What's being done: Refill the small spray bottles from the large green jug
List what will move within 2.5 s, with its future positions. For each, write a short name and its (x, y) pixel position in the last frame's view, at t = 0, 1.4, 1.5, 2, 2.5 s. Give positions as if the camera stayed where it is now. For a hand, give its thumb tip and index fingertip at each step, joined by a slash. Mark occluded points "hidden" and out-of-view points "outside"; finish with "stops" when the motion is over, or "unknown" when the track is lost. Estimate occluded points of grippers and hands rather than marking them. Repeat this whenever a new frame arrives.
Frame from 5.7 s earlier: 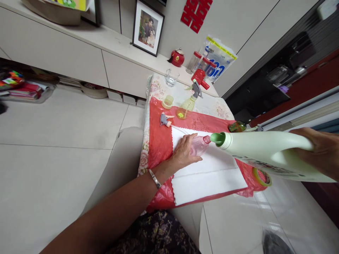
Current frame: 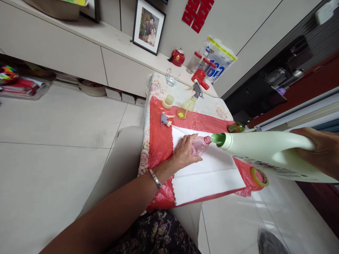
large pale green jug: (278, 154) (278, 154) (278, 154) (260, 150) (237, 131)
left hand: (200, 160)/(198, 135) (200, 160)/(198, 135) (200, 160)/(198, 135) (202, 153)/(195, 132) (181, 131)/(182, 128)
right hand: (289, 150)/(291, 137) (289, 151)/(291, 138) (288, 151)/(290, 139) (277, 149)/(278, 144) (245, 137)/(242, 139)

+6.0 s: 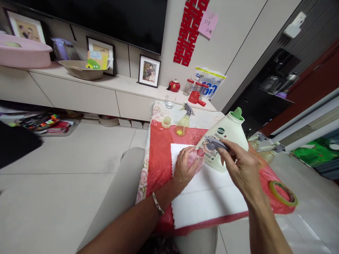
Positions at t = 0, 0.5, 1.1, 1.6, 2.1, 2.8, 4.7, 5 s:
grey spray head with pink trigger: (215, 145) (208, 146) (210, 147) (211, 148) (211, 148) hidden (206, 146) (206, 145)
left hand: (199, 158)/(195, 148) (201, 156)/(198, 146) (204, 153)/(203, 147) (203, 151)/(203, 147) (203, 153)/(202, 147) (200, 151)/(201, 143) (205, 155)/(201, 148) (205, 155)/(203, 148)
right hand: (221, 149)/(220, 141) (213, 148)/(211, 141) (214, 150)/(212, 142) (212, 151)/(214, 155) (221, 152)/(216, 161) unknown

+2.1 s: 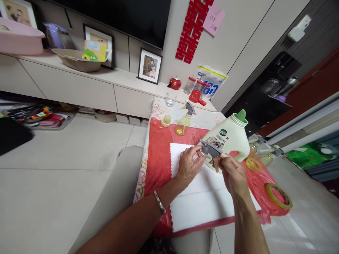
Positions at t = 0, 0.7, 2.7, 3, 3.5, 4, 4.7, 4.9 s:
grey spray head with pink trigger: (211, 150) hidden (205, 147) stops

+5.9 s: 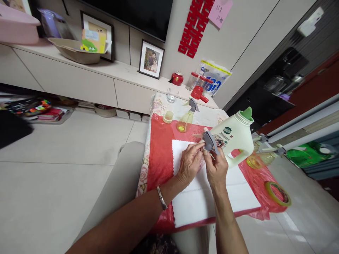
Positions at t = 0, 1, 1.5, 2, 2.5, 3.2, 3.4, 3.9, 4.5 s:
grey spray head with pink trigger: (210, 142) (210, 142) (214, 142) (214, 142) (213, 142) (213, 144) (214, 144) (215, 145) (217, 146)
left hand: (200, 152)/(204, 144) (201, 158)/(204, 146) stops

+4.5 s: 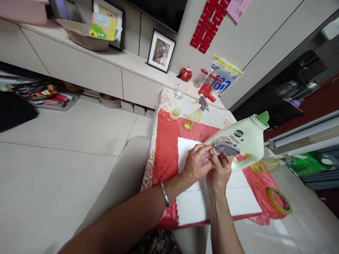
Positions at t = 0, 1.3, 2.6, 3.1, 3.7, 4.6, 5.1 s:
grey spray head with pink trigger: (227, 149) (226, 153) (222, 148) (222, 149) (220, 151) (220, 148) (221, 142)
left hand: (210, 159)/(214, 146) (214, 156)/(213, 147) (211, 160)/(214, 147) (212, 159)/(218, 150) (212, 158)/(211, 148) (212, 167)/(214, 149) (213, 169)/(212, 149)

